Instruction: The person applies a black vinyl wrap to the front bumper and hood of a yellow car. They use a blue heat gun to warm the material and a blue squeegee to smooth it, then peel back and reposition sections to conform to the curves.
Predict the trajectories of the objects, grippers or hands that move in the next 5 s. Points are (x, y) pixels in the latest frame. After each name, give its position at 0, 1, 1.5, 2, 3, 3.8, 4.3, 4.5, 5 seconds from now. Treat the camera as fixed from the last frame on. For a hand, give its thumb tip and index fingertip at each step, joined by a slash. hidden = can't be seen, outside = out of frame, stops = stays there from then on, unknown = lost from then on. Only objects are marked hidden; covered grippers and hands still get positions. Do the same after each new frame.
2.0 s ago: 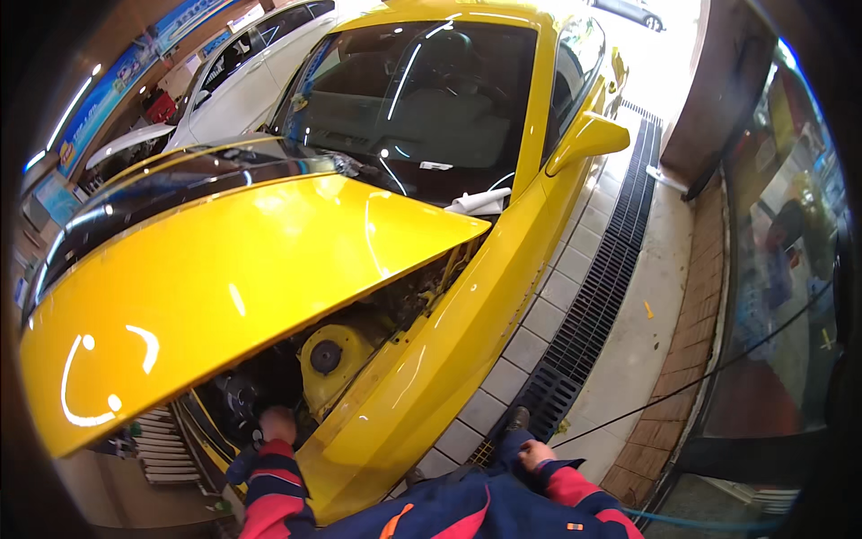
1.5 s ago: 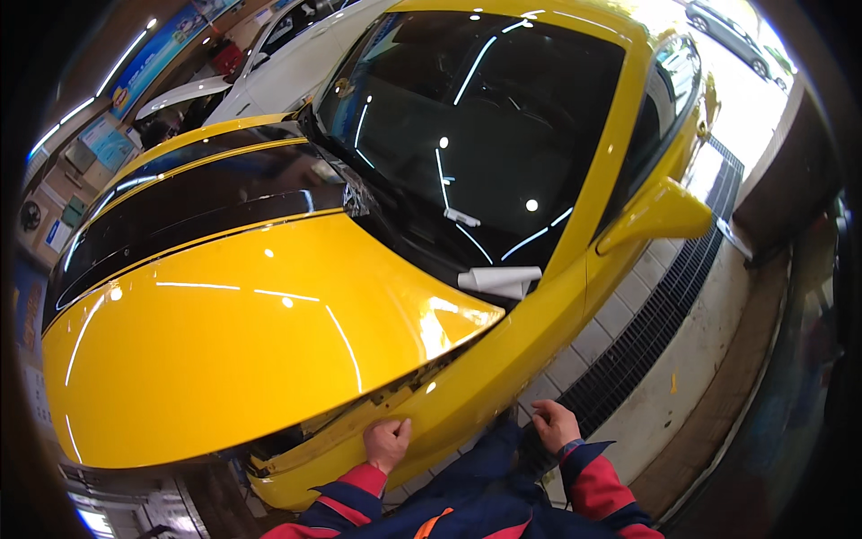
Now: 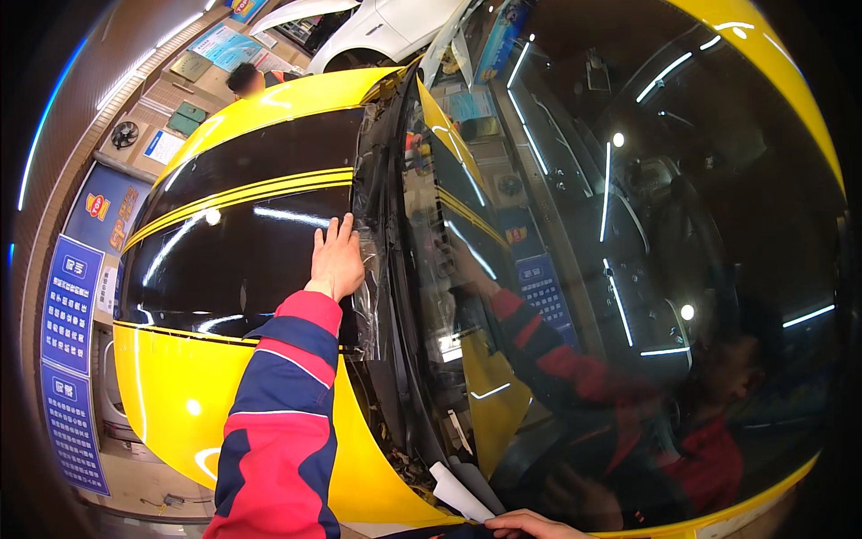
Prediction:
left hand: (353, 260)/(354, 231) (338, 239)/(330, 211) (343, 277)/(344, 249) (347, 282)/(351, 264) (332, 335)/(322, 326) (344, 317)/(325, 271) (354, 393)/(339, 368) (363, 515)/(360, 516) (358, 488)/(362, 494)
right hand: outside/(491, 525) outside/(479, 526) outside/(484, 524) outside/(485, 523) outside/(490, 513) outside/(484, 517) outside/(490, 509) (463, 478)/(462, 444) (384, 259)/(399, 264)

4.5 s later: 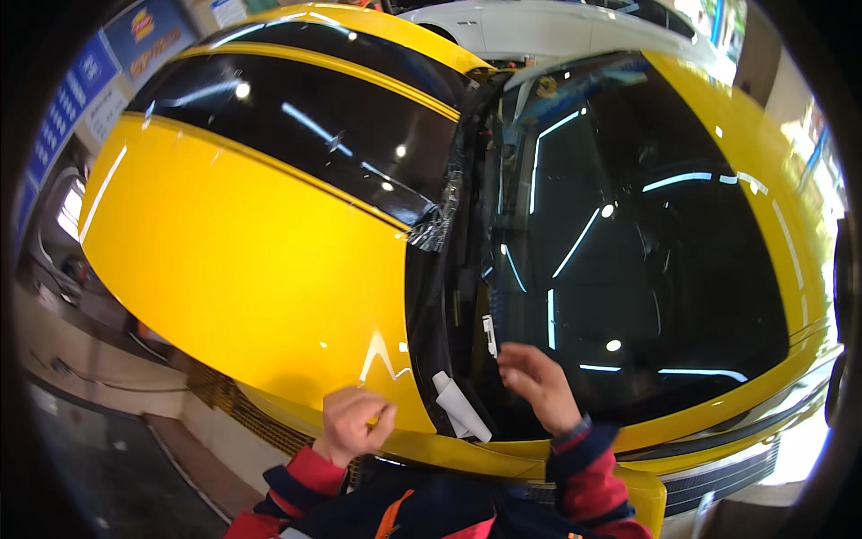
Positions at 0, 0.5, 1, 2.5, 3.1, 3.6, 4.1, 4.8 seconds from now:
left hand: (392, 405)/(384, 408) (322, 401)/(322, 411) (343, 459)/(341, 451) (350, 462)/(344, 459) (318, 447)/(318, 455) (398, 207)/(390, 180) (429, 172)/(417, 137) (417, 162)/(412, 136)
right hand: (508, 374)/(504, 348) (480, 190)/(477, 202) (566, 198)/(571, 212) (579, 201)/(585, 218) (435, 329)/(443, 304) (568, 379)/(575, 355) (607, 382)/(612, 350) (608, 382)/(613, 352)

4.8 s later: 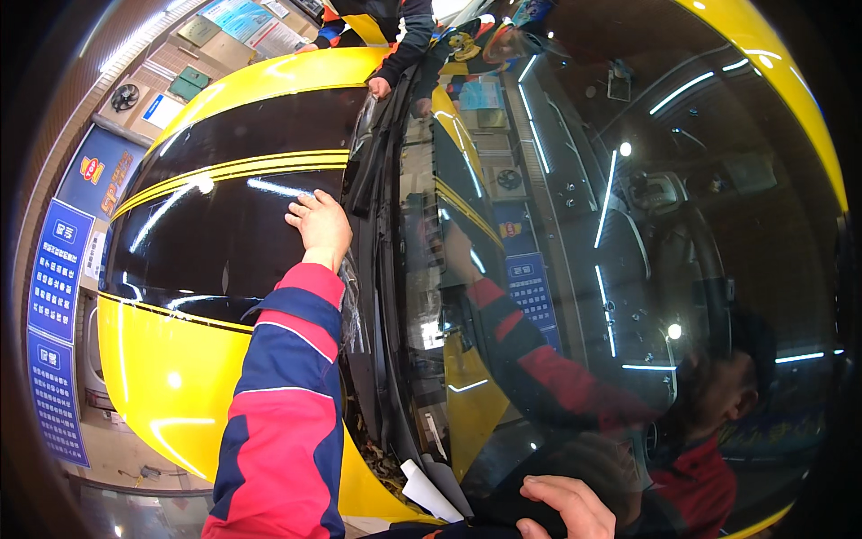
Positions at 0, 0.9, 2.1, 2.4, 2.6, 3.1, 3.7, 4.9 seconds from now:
left hand: (330, 216)/(311, 191) (337, 266)/(295, 231) (336, 198)/(301, 174) (338, 188)/(305, 176) (333, 196)/(305, 178) (335, 198)/(307, 182) (334, 356)/(335, 325) (364, 498)/(363, 500)
right hand: (528, 520)/(534, 487) (529, 513)/(533, 478) (522, 520)/(529, 482) (522, 520)/(529, 484) (523, 517)/(528, 480) (527, 513)/(531, 477) (528, 505)/(530, 472) (486, 500)/(483, 487)

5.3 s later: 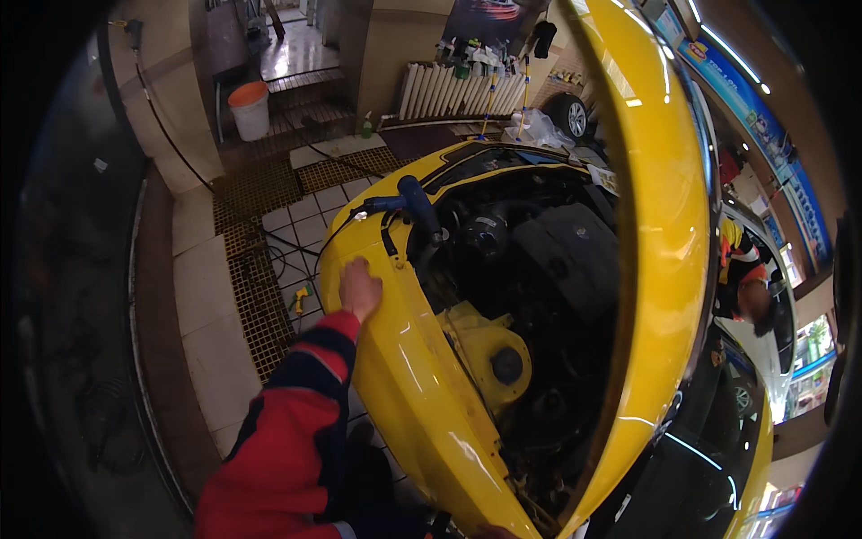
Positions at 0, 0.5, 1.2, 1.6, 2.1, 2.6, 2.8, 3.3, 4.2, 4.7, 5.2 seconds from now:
blue heat gun: (415, 205) (414, 207) (359, 353) (520, 525) outside hidden (739, 534) (738, 488) (719, 491) stops
left hand: (373, 278)/(366, 266) (379, 223)/(378, 208) (342, 393)/(359, 377) outside outside (390, 522)/(378, 517) (388, 521)/(379, 516) outside/(539, 538) (663, 383)/(683, 352) (660, 383)/(678, 355) (677, 360)/(687, 342)
right hand: outside/(479, 527) (463, 517)/(464, 511) (435, 499)/(436, 482) outside/(489, 529) outside unknown

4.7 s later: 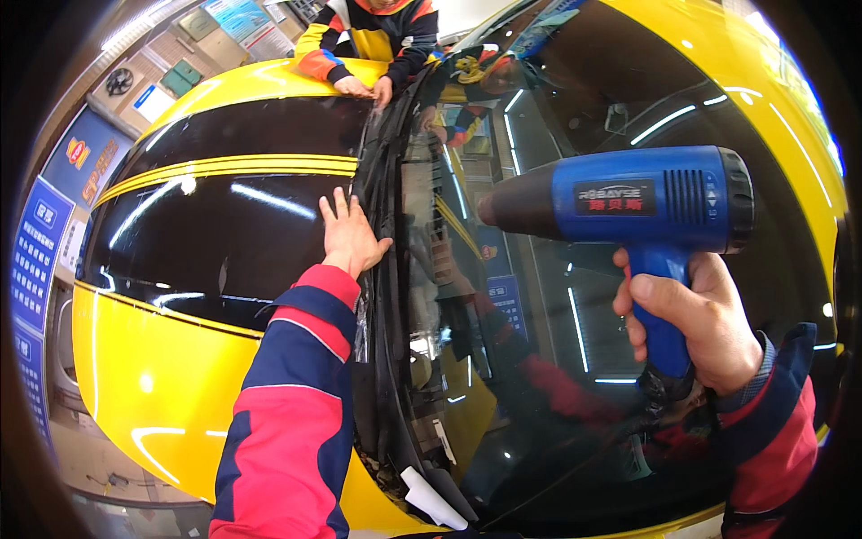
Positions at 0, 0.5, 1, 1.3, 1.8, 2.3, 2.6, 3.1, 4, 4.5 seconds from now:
blue heat gun: (633, 209) (612, 205) (424, 190) (430, 188) (416, 159) (417, 161) (417, 162) (423, 171) (423, 192) (419, 202)
left hand: (386, 241)/(359, 200) (359, 209)/(346, 180) (323, 241)/(302, 205) stops
right hand: (633, 281)/(626, 258) (617, 260)/(610, 249) (416, 225)/(421, 227) (419, 220)/(424, 226) (405, 185)/(408, 192) (407, 187)/(410, 193) (408, 189)/(411, 195) (412, 196)/(414, 199) (413, 221)/(418, 221) (413, 233)/(418, 236)

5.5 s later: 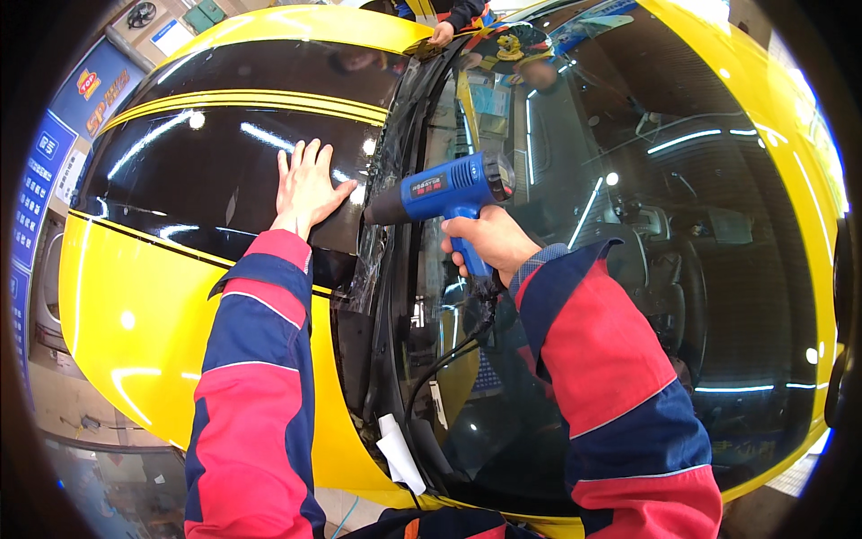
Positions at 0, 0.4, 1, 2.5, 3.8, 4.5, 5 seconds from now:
blue heat gun: (444, 193) (508, 141) (514, 127) (447, 147) (448, 137) (447, 137) (458, 138)
right hand: (443, 226)/(446, 225) (487, 167)/(486, 172) (485, 150)/(480, 154) (424, 172)/(422, 179) (426, 162)/(423, 169) (423, 162)/(421, 167) (433, 159)/(429, 166)

